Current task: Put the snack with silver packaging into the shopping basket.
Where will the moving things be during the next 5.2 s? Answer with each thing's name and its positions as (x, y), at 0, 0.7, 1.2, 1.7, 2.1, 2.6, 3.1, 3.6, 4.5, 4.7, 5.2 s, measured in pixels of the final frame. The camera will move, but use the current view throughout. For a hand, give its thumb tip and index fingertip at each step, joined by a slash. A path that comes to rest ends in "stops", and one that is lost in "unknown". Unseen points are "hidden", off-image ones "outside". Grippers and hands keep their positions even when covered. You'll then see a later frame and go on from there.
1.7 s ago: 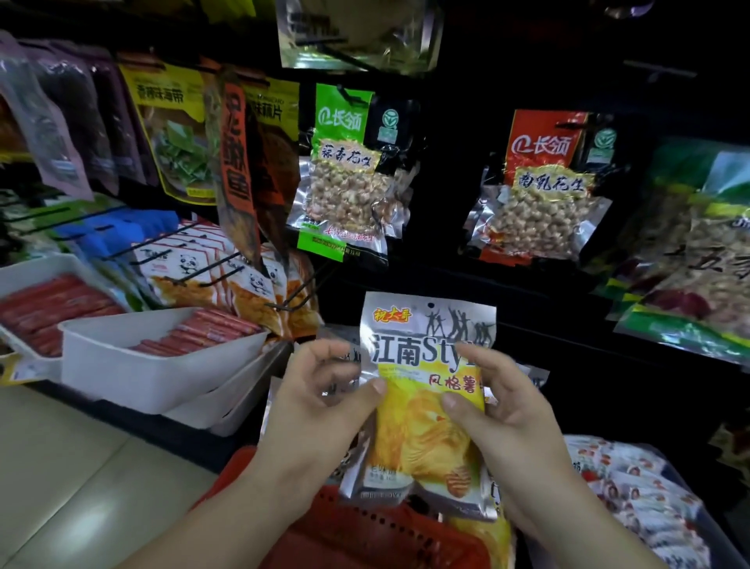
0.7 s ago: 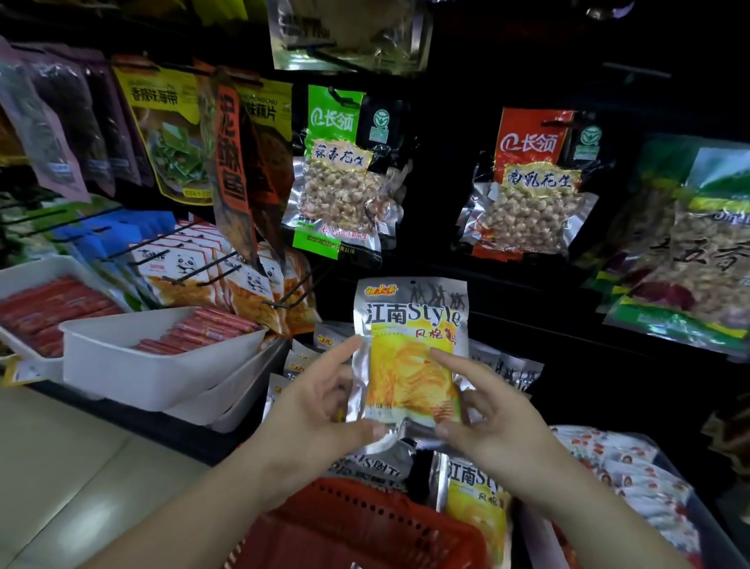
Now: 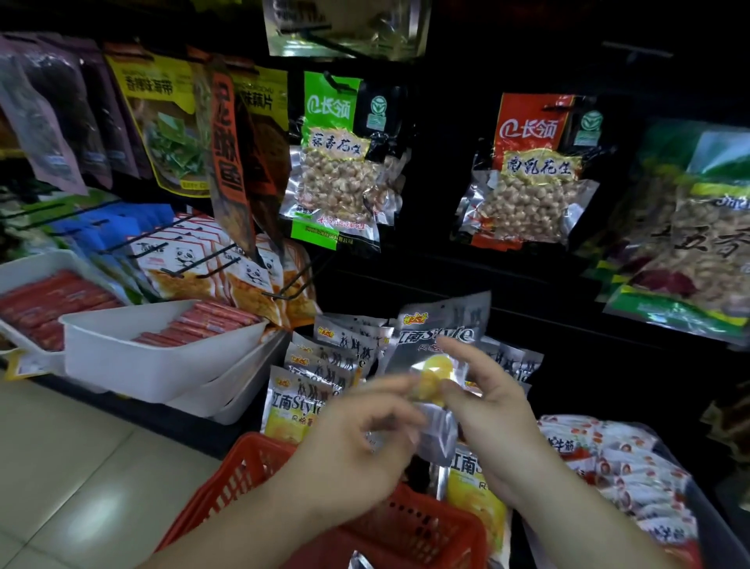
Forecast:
silver and yellow chip packet: (431, 373) (422, 381) (400, 348) (422, 377) (408, 365) (381, 370) (372, 410) (382, 405) (385, 419) stops
left hand: (412, 428)/(428, 423) (394, 411)/(383, 340) (390, 417)/(380, 340) (429, 440)/(435, 399) (366, 371)/(344, 365) (348, 395)/(358, 390) (344, 440)/(348, 427) (358, 422)/(360, 418) (356, 387)/(375, 380) (362, 386)/(377, 381) (356, 376)/(369, 369)
right hand: (439, 376)/(436, 334) (433, 367)/(447, 326) (415, 415)/(430, 336) (443, 384)/(434, 344) (436, 389)/(468, 372) (405, 364)/(427, 363) (400, 428)/(405, 417) (402, 415)/(393, 418) (398, 389)/(396, 375) (422, 381)/(428, 369) (411, 353)/(406, 327)

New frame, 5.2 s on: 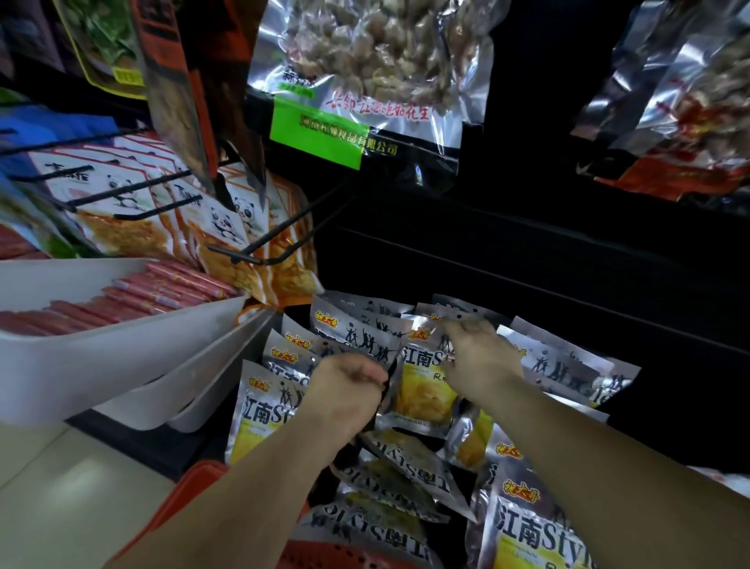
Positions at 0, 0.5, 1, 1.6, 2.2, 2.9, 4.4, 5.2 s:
silver and yellow chip packet: (424, 378) (441, 340) (518, 556) hidden hidden hidden (613, 533) (452, 390)
left hand: (369, 388)/(390, 381) (366, 377)/(390, 371) (441, 417)/(413, 390) (462, 484)/(474, 435) (484, 519)/(466, 394) (671, 548)/(720, 503) (542, 484)/(508, 380) (361, 443)/(386, 420)
right hand: (447, 355)/(440, 316) (477, 329)/(483, 330) (525, 385)/(578, 391) (597, 506)/(619, 426) (633, 568)/(594, 414) (614, 435)/(635, 345) outside/(601, 380) (465, 382)/(492, 374)

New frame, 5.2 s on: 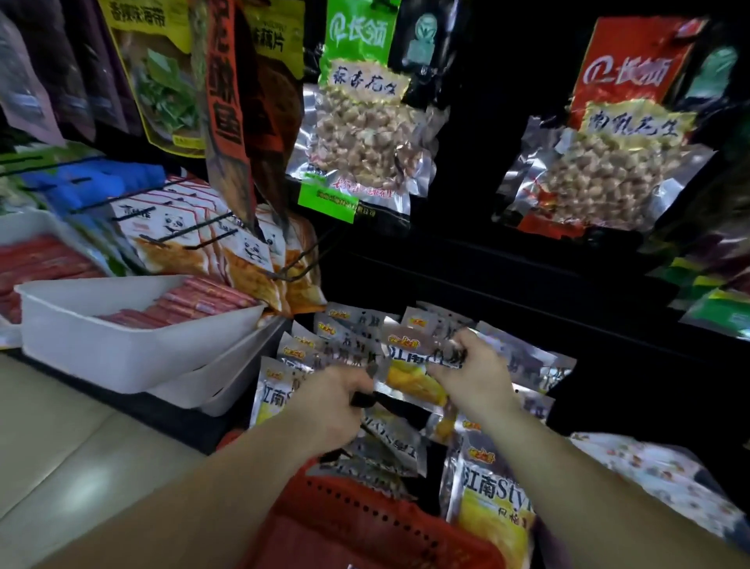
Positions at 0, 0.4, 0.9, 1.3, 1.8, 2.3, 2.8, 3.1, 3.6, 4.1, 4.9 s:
silver and yellow chip packet: (416, 366) (391, 394) (399, 397) (409, 406) (412, 398) (410, 390) (416, 426) stops
silver and yellow chip packet: (427, 325) (427, 325) (427, 325) (427, 325) (427, 325) (408, 339) (401, 347) (416, 336) hidden hidden hidden
left hand: (355, 407)/(373, 392) (361, 417)/(375, 415) (364, 394)/(373, 391) (392, 394)/(416, 360) (395, 376)/(411, 358) (379, 361)/(407, 332) (378, 374)/(394, 370) (384, 358)/(378, 317) (438, 400)/(395, 389) (374, 346)/(388, 345) (440, 467)/(426, 351)
right hand: (428, 364)/(446, 358) (406, 399)/(405, 399) (414, 411)/(409, 397) (434, 352)/(436, 362) (440, 360)/(441, 372) (429, 355)/(440, 335) (437, 353)/(435, 356) (440, 336)/(435, 332) (502, 370)/(553, 346) (451, 380)/(517, 318) (489, 384)/(513, 324)

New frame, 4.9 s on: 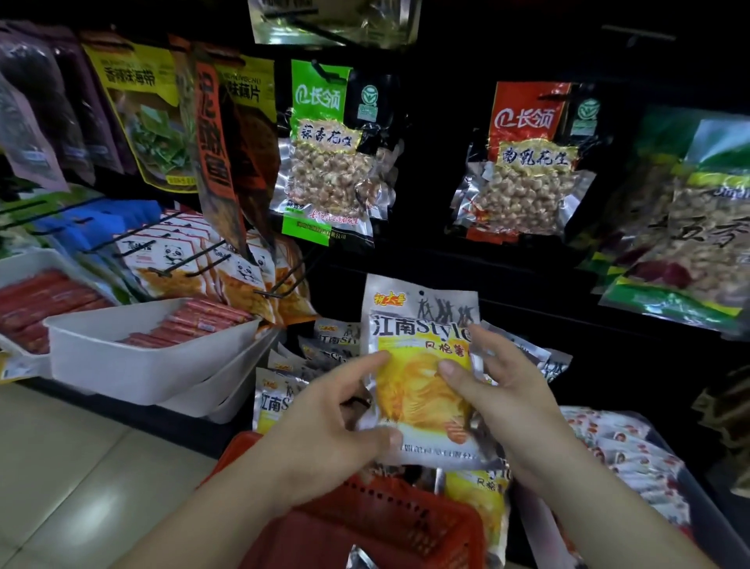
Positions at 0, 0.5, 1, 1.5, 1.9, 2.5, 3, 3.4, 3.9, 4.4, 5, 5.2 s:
silver and yellow chip packet: (422, 373) (404, 368) (402, 396) (414, 415) (424, 393) (406, 375) (410, 415) (398, 416) (397, 350) (394, 382) stops
silver and yellow chip packet: (406, 323) (406, 323) (406, 323) (406, 323) (406, 323) (406, 323) (406, 323) (406, 323) (406, 323) (406, 323) (402, 338) (401, 343)
left hand: (406, 434)/(393, 346) (392, 415)/(366, 331) (403, 441)/(445, 373) (380, 390)/(371, 339) (392, 413)/(388, 341) (407, 423)/(390, 335) (379, 387)/(379, 368) (372, 388)/(383, 361) (348, 376)/(359, 357) (368, 368)/(376, 361) (370, 344)/(379, 340) (371, 342)/(379, 336)
right hand: (438, 366)/(461, 319) (422, 435)/(429, 345) (410, 374)/(407, 341) (439, 389)/(424, 352) (435, 377)/(449, 328) (409, 387)/(412, 331) (436, 395)/(431, 367) (434, 387)/(446, 379) (415, 345)/(426, 353) (401, 372)/(404, 379) (419, 334)/(427, 308) (421, 338)/(424, 317)

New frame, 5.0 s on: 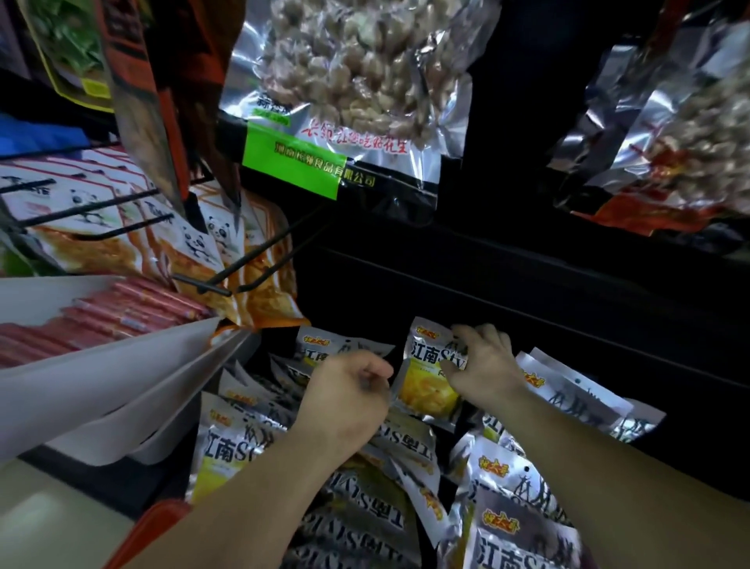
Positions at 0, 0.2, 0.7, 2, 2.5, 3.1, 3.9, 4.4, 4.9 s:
left hand: (379, 376)/(394, 370) (381, 372)/(395, 365) (425, 393)/(405, 319) (482, 543)/(432, 348) outside/(486, 366) outside/(535, 457) outside/(485, 435) outside/(391, 370) outside/(504, 423)
right hand: (444, 358)/(456, 322) (445, 365)/(450, 333) (491, 358)/(508, 349) outside/(736, 362) outside/(643, 424) outside outside/(633, 471) outside/(662, 387) outside/(625, 442)

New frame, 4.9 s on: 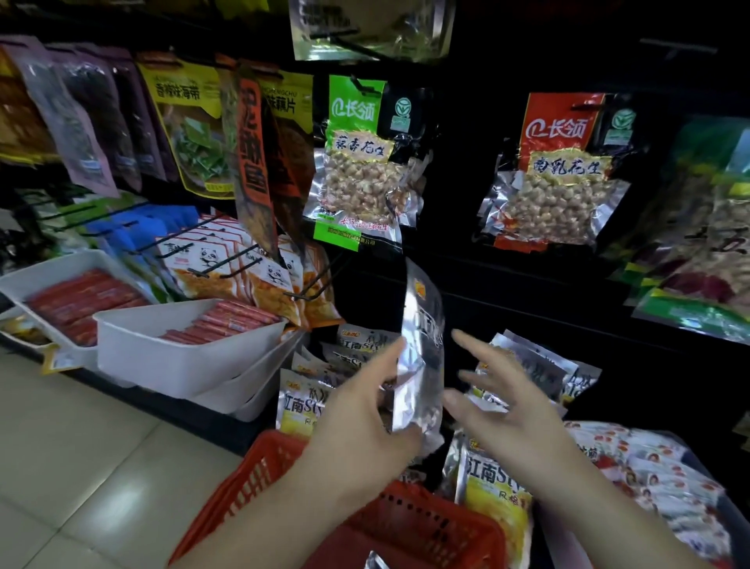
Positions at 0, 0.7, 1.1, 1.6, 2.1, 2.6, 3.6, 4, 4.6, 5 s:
silver and yellow chip packet: (420, 358) (439, 418) (422, 392) (418, 324) (416, 357) (422, 352) stops
silver and yellow chip packet: hidden hidden hidden (384, 449) (384, 449) (384, 449) (391, 431) (399, 428) stops
left hand: (428, 420)/(413, 326) (400, 389)/(394, 384) (379, 381)/(390, 348) (380, 379)/(386, 360) (378, 400)/(402, 389) (393, 380)/(410, 380) (392, 396)/(392, 391) (377, 399)/(387, 388) (412, 437)/(418, 435) (443, 441)/(447, 440)
right hand: (442, 395)/(453, 331) (487, 372)/(545, 308) (472, 369)/(490, 381) (448, 331)/(447, 334) (445, 363)/(442, 361) (426, 415)/(412, 417) (412, 403)/(422, 418) (406, 443)/(389, 405) (491, 441)/(487, 424) (514, 451)/(503, 439)

